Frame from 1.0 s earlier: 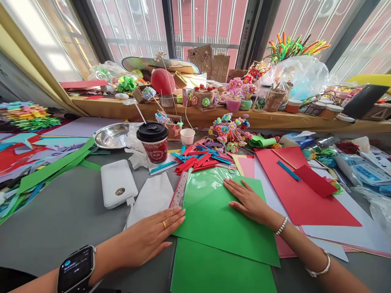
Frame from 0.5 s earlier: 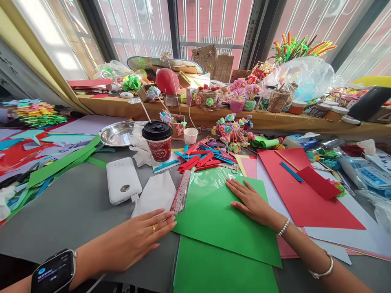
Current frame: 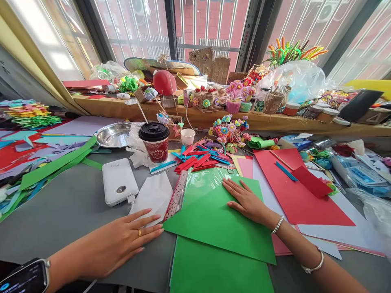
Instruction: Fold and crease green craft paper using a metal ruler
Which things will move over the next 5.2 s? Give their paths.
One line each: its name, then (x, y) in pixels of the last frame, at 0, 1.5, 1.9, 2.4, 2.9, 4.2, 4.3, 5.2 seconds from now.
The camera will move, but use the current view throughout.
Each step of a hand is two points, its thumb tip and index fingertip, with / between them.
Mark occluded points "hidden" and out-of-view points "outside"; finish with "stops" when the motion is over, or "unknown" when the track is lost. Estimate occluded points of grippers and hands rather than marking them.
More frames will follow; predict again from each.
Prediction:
large green paper sheet with slanted edge: (225, 220) (234, 221) (235, 222) (230, 229) (224, 240) (226, 245) (229, 243) (245, 225)
left hand: (140, 242)/(168, 232) (182, 216)/(175, 224) (184, 215)/(174, 226) (198, 215)/(186, 222) (189, 222)/(175, 229) (211, 214)/(201, 223) (205, 216)/(191, 222) (177, 204)/(176, 211)

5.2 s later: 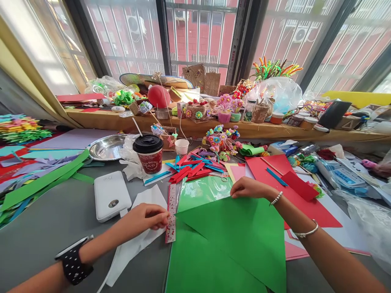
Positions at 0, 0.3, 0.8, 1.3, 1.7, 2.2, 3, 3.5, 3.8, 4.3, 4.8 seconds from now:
large green paper sheet with slanted edge: (239, 234) (238, 225) (238, 226) (234, 228) (224, 246) (213, 253) (211, 247) (212, 254) (213, 253) (205, 241) (212, 239)
small patterned ruler: (172, 212) (172, 212) (172, 212) (172, 212) (172, 212) (172, 212) (172, 212) (172, 212) (167, 193) (215, 170) (217, 192)
left hand: (171, 216)/(170, 224) (194, 201)/(192, 207) (195, 198)/(189, 207) (193, 198)/(186, 207) (192, 212)/(195, 207) (185, 242)/(178, 250) (185, 243)/(175, 244) (193, 253)/(183, 253) (195, 251)/(186, 254) (178, 228)/(170, 233) (201, 213)/(209, 195)
right hand: (233, 198)/(232, 200) (235, 193)/(235, 197) (234, 197)/(235, 201) (222, 195)/(223, 197) (219, 209)/(218, 212) (224, 189)/(223, 194) (163, 223)/(162, 190) (168, 226)/(162, 192) (163, 220)/(161, 200) (237, 163)/(229, 163) (229, 184)/(224, 186)

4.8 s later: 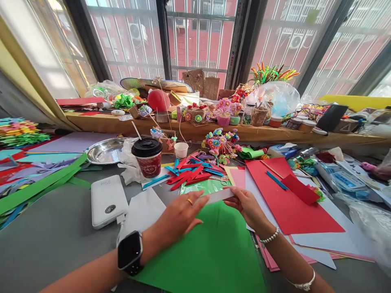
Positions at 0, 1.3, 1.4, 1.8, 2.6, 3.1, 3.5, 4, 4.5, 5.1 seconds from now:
large green paper sheet with slanted edge: (208, 252) (208, 252) (208, 252) (208, 252) (208, 252) (208, 252) (208, 252) (212, 244) (208, 244) (211, 240)
small patterned ruler: (217, 196) (205, 209) (206, 210) stops
left hand: (200, 218)/(209, 199) (206, 212)/(207, 191) (210, 215)/(207, 191) (213, 215)/(211, 192) (213, 213)/(212, 192) (210, 210)/(212, 191) (210, 211)/(212, 192) (214, 222)/(211, 192) unknown
right hand: (229, 187)/(224, 189) (221, 199)/(217, 190) (220, 201)/(217, 190) (219, 202)/(217, 189) (224, 194)/(222, 184) (225, 183)/(223, 181) (223, 185)/(222, 182) (218, 187)/(223, 186) (226, 205)/(229, 201) (238, 227)/(240, 222)

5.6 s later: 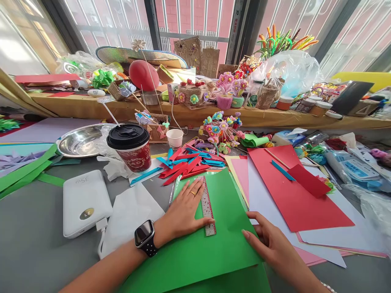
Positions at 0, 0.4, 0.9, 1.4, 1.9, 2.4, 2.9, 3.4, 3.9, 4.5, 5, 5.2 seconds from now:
large green paper sheet with slanted edge: (209, 242) (209, 242) (209, 242) (209, 242) (209, 242) (209, 242) (205, 244) (203, 245) (201, 245) (201, 236) (201, 237) (200, 233)
small patterned ruler: (207, 207) (207, 207) (207, 207) (207, 207) (207, 207) (207, 207) (207, 207) (207, 207) (207, 207) (206, 199) (208, 214) (214, 225)
right hand: (244, 229)/(242, 219) (244, 230)/(242, 221) (244, 231)/(242, 225) (244, 232)/(241, 225) (245, 233)/(242, 226) (227, 182)/(229, 183) (219, 179)/(219, 184) (224, 189)/(224, 190) (229, 197)/(228, 203) (226, 194)/(235, 201) (227, 192)/(236, 195) (227, 192)/(235, 195)

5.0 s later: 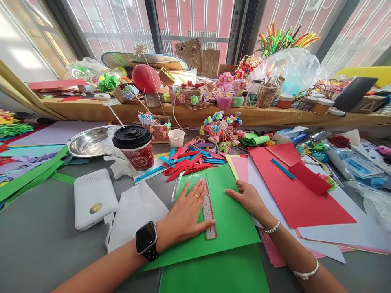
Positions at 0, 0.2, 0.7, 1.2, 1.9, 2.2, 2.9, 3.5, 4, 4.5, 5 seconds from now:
large green paper sheet with slanted edge: (202, 231) (200, 227) (200, 220) (186, 224) stops
small patterned ruler: (208, 210) (213, 220) (212, 217) stops
left hand: (215, 222)/(210, 188) (221, 235)/(217, 196) unknown
right hand: (226, 189)/(235, 192) (227, 189)/(234, 192) (227, 183)/(233, 188) (228, 183)/(234, 188) (229, 182)/(235, 188) (228, 182)/(234, 188) (228, 182)/(232, 188) (225, 189)/(233, 194) (219, 190)/(220, 193) (222, 188)/(224, 188) (226, 195)/(228, 195)

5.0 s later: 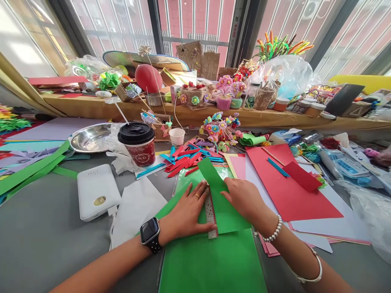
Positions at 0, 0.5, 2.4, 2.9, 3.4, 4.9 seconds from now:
large green paper sheet with slanted edge: (186, 218) (186, 218) hidden (176, 230) (173, 230) (173, 230)
small patterned ruler: (210, 211) (210, 211) hidden (189, 203) stops
rectangular green paper piece: (223, 202) (222, 201) (165, 230) (225, 206) (217, 201) hidden
right hand: (224, 190)/(226, 190) (233, 199)/(235, 200) (232, 252)/(236, 259) (243, 223)/(241, 230) (231, 210)/(240, 217) (217, 209)/(215, 212)

